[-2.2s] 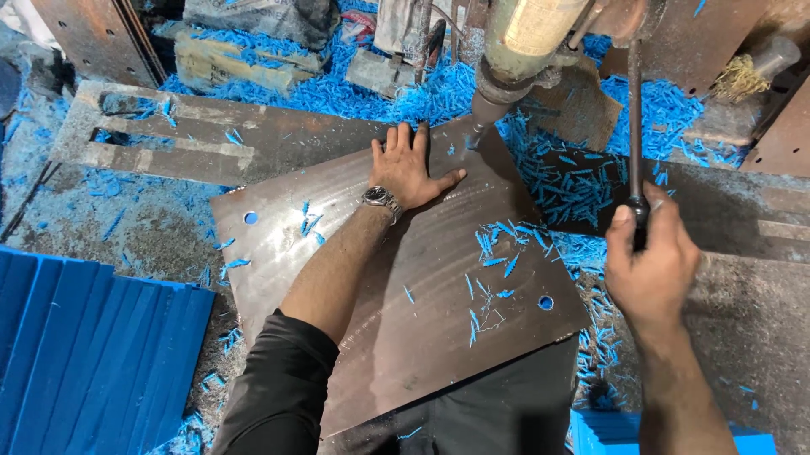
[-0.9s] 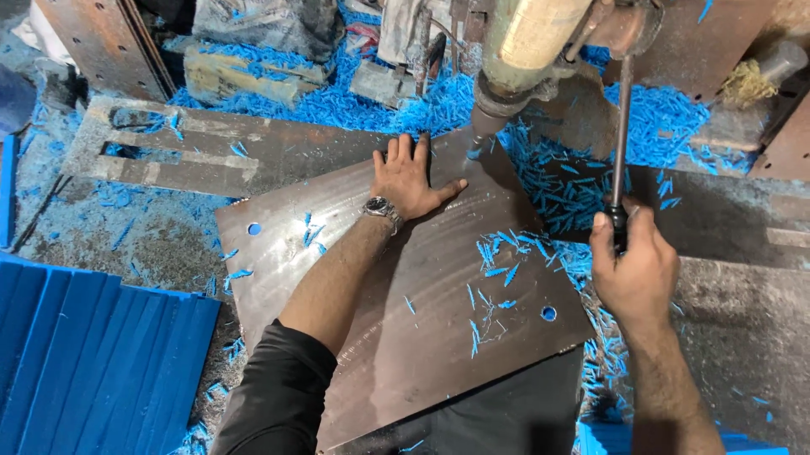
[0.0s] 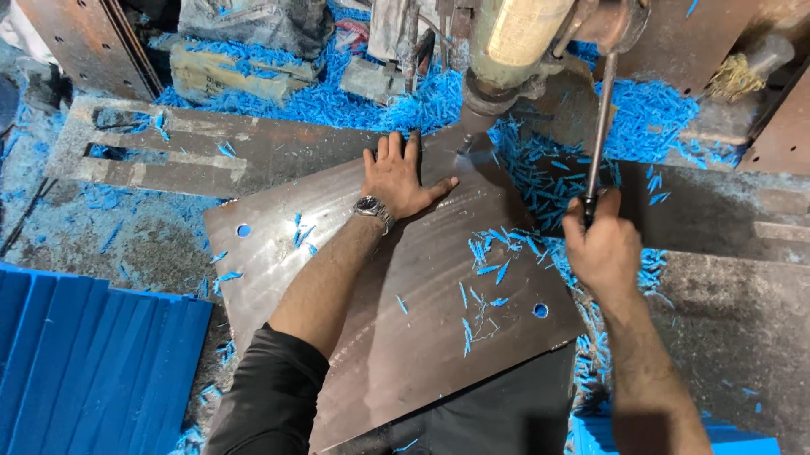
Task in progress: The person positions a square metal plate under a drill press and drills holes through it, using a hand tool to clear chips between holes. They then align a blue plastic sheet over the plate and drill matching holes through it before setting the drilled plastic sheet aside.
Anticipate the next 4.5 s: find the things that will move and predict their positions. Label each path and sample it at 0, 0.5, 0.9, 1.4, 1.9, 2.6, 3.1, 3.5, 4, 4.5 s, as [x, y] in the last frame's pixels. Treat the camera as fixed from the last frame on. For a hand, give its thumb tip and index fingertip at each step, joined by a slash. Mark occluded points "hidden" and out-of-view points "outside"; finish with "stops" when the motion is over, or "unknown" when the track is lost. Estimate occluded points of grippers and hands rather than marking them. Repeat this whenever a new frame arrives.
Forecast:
drill press feed handle: [601, 135] [594, 129] [590, 126] [585, 123] [582, 117] [580, 108] [577, 102] [576, 99] [577, 87] [574, 79]
right hand: [569, 207]/[596, 204] [561, 196]/[595, 189] [553, 190]/[586, 184] [549, 180]/[579, 174] [544, 166]/[572, 160] [543, 150]/[577, 142] [542, 139]/[574, 132] [541, 132]/[573, 128] [543, 115]/[577, 109] [545, 102]/[582, 93]

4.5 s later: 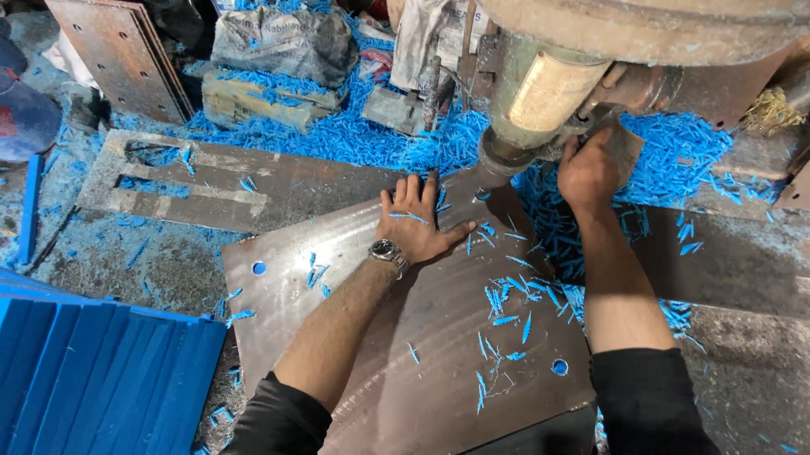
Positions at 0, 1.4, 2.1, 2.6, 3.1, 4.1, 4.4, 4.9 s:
square metal plate with corner holes: [410, 329] [409, 329] [411, 329] [409, 338] [405, 335] [393, 365] stops
drill press feed handle: [602, 119] [611, 106] [620, 98] [622, 112] [633, 177] stops
left hand: [468, 228]/[432, 173] [467, 228]/[432, 172] [471, 230]/[433, 175] [469, 232]/[432, 176] [471, 237]/[427, 180] outside outside outside
right hand: [571, 140]/[610, 131] [607, 111]/[592, 104] [605, 87]/[595, 77] [600, 117]/[605, 110] outside [568, 447]/[583, 418] [573, 414]/[588, 399] [570, 425]/[580, 419]

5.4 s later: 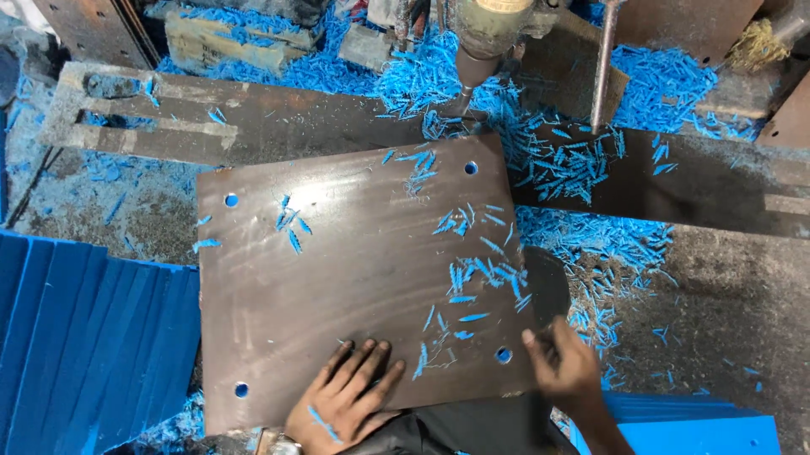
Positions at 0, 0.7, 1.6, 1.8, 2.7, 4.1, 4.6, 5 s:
square metal plate with corner holes: [364, 281] [297, 267] [308, 259] [305, 258] [307, 259] [298, 261] [305, 267] [307, 268]
left hand: [397, 419]/[399, 364] [177, 351]/[190, 337] [211, 325]/[211, 325] [209, 325]/[211, 323] [212, 326]/[214, 319] [211, 326]/[215, 318] [215, 328]/[220, 319] [207, 308]/[192, 327]
right hand: [527, 342]/[542, 348] [436, 301]/[454, 263] [429, 178]/[435, 144] [434, 162]/[441, 128] [545, 158]/[578, 137] [439, 275]/[449, 258] [472, 321]/[459, 273] [479, 315]/[460, 280]

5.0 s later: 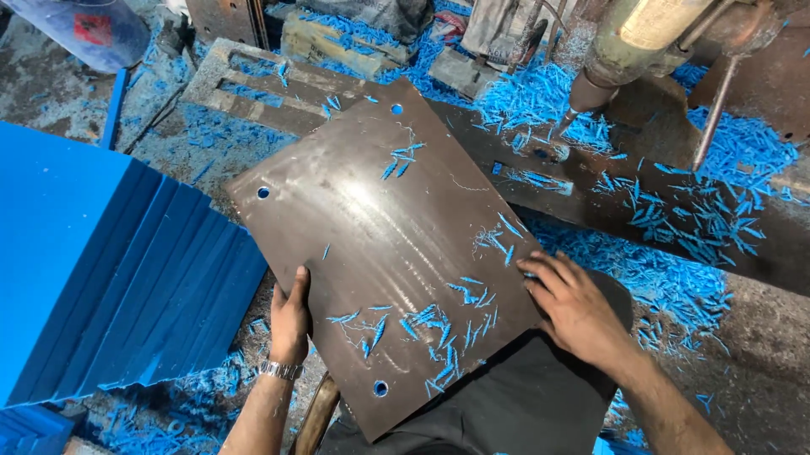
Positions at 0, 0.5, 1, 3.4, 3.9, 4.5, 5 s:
square metal plate with corner holes: [391, 245] [429, 303] [476, 264] stops
drill press feed handle: [716, 112] [716, 112] [716, 112] hidden [784, 143] [765, 139] [752, 145]
left hand: [305, 259]/[277, 277] [333, 275]/[335, 271] [383, 226]/[370, 222] [526, 165]/[496, 114] stops
right hand: [540, 324]/[528, 287] [534, 425]/[535, 411] [563, 423]/[571, 376] unknown

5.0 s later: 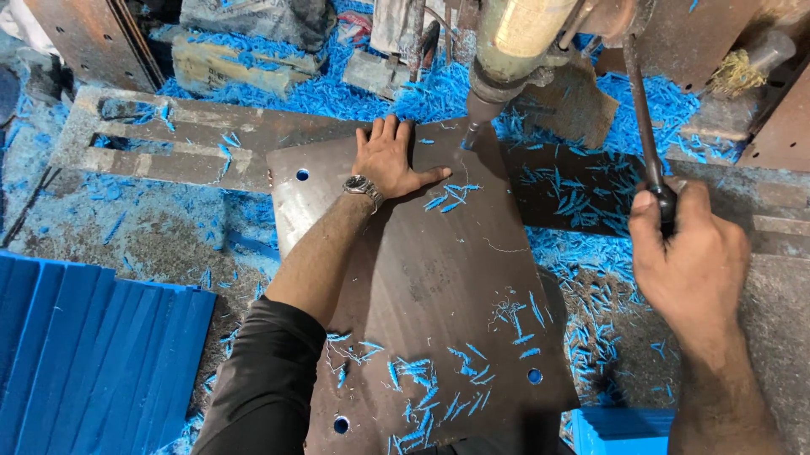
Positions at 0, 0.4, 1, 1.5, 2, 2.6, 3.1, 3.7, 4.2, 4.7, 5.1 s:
drill press feed handle: [645, 126] [637, 126] [633, 130] [629, 126] [627, 132] [618, 129] [615, 134] [608, 128] [606, 125] [601, 121] [600, 119]
right hand: [647, 199]/[666, 200] [637, 199]/[652, 193] [624, 203]/[639, 194] [618, 201]/[633, 194] [613, 199]/[624, 195] [600, 202]/[614, 194] [595, 200]/[609, 192] [582, 196]/[601, 188] [573, 188]/[593, 182] [565, 181]/[586, 176] [560, 173]/[585, 166]

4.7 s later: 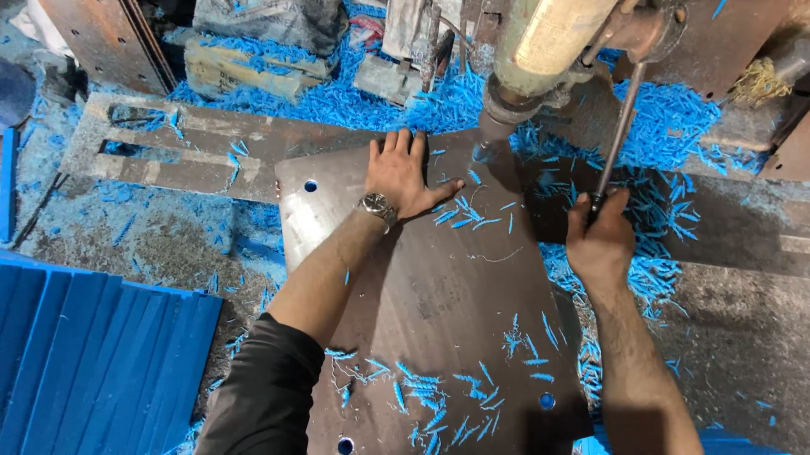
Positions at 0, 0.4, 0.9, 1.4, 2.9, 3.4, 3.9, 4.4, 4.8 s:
drill press feed handle: [619, 136] [617, 134] [613, 125] [609, 116] [599, 93] [599, 83] [605, 82] [604, 65] [600, 105]
right hand: [581, 201]/[603, 197] [576, 193]/[603, 186] [571, 180]/[601, 174] [569, 161]/[592, 157] [567, 116]/[601, 107] [567, 108]/[603, 90] [580, 101]/[592, 93] [602, 63]/[586, 45] [558, 128]/[578, 126]

